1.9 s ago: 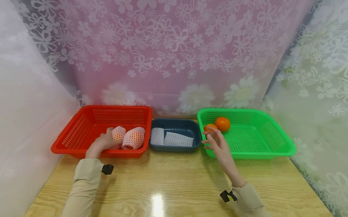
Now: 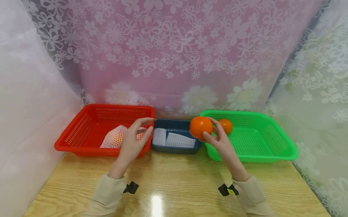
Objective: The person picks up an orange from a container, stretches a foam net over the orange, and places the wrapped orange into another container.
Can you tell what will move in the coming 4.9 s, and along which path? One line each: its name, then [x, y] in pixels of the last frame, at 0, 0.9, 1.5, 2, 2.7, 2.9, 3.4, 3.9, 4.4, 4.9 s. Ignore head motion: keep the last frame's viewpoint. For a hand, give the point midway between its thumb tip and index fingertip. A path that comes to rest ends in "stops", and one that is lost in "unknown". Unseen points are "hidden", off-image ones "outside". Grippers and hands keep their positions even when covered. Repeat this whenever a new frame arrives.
orange: [201, 128] [181, 149] [178, 164] [178, 168] [178, 172] stops
long white foam net: [181, 141] [181, 141] [181, 141] [181, 141] [181, 141] [181, 141] [178, 140] [181, 131] [186, 125] [184, 135]
left hand: [156, 125] [183, 147] [182, 163] [183, 167] [184, 168] [184, 168] [184, 168] [185, 169] [182, 157] [175, 144]
right hand: [208, 125] [189, 147] [184, 162] [184, 167] [186, 142] [185, 136] [187, 137] [191, 128] [195, 128] [189, 138]

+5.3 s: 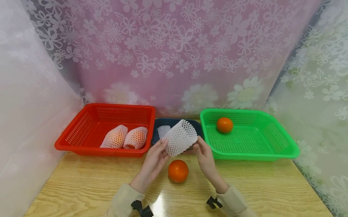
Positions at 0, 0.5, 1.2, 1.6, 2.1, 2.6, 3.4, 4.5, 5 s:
orange: [178, 171] [178, 171] [178, 171] [178, 171] [179, 171] [179, 170] [182, 163] [178, 157] [187, 153]
long white foam net: [179, 138] [185, 156] [179, 155] [178, 167] [179, 171] [178, 170] [182, 165] [178, 160] [187, 155]
left hand: [172, 139] [183, 147] [181, 147] [178, 155] [175, 158] [175, 160] [181, 155] [178, 150] [181, 145]
right hand: [192, 140] [188, 150] [194, 150] [191, 158] [192, 161] [190, 161] [189, 153] [193, 148] [193, 149]

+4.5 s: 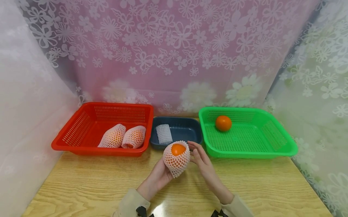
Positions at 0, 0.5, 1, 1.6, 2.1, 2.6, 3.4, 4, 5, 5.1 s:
orange: [177, 156] [185, 152] [179, 156] [120, 123] [91, 129] [95, 136] stops
long white foam net: [177, 159] [185, 155] [180, 157] [121, 124] [93, 131] [96, 137] [95, 137] [92, 137] stops
left hand: [177, 149] [180, 145] [186, 151] [127, 119] [98, 124] [100, 128] [99, 126] [99, 125] [137, 118] [145, 121]
right hand: [192, 147] [192, 148] [191, 148] [185, 156] [190, 156] [210, 135] [227, 125] stops

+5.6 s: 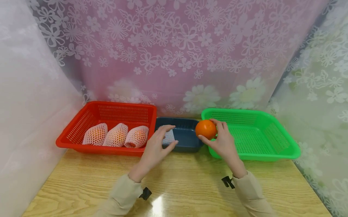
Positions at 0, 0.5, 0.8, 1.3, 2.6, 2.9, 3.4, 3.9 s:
orange: [206, 130] [188, 140] [183, 142] [181, 162] [179, 170] stops
short white foam net: [169, 136] [169, 136] [169, 136] [169, 136] [169, 136] [169, 136] [168, 132] [176, 125]
left hand: [180, 134] [191, 139] [188, 142] [185, 160] [184, 167] [184, 168] [185, 167] [186, 165]
right hand: [208, 129] [191, 138] [190, 141] [186, 160] [182, 135] [178, 134] [179, 133] [186, 131]

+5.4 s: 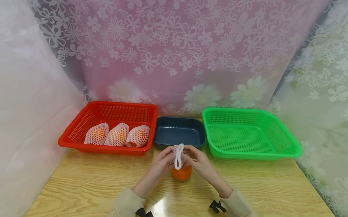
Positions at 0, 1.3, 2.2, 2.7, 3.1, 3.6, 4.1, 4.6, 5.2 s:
orange: [182, 171] [182, 171] [181, 167] [180, 165] [183, 161] [182, 160] [181, 157] [183, 153] [187, 153]
short white foam net: [178, 157] [182, 166] [181, 167] [180, 165] [183, 162] [182, 162] [181, 160] [183, 156] [187, 156]
left hand: [181, 150] [178, 156] [175, 159] [174, 156] [176, 149] [178, 147] [181, 147] [180, 146] [188, 147]
right hand: [184, 152] [196, 160] [195, 160] [193, 155] [192, 155] [192, 151] [194, 154] [191, 150] [193, 148]

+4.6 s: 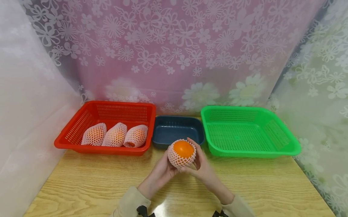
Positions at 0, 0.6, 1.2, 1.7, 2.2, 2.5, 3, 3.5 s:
orange: [182, 153] [185, 153] [183, 158] [183, 161] [181, 158] [176, 155] [122, 127] hidden
short white foam net: [182, 156] [185, 156] [183, 160] [183, 162] [181, 160] [176, 155] [122, 127] hidden
left hand: [179, 146] [187, 147] [188, 151] [188, 152] [186, 149] [179, 143] [126, 118] unknown

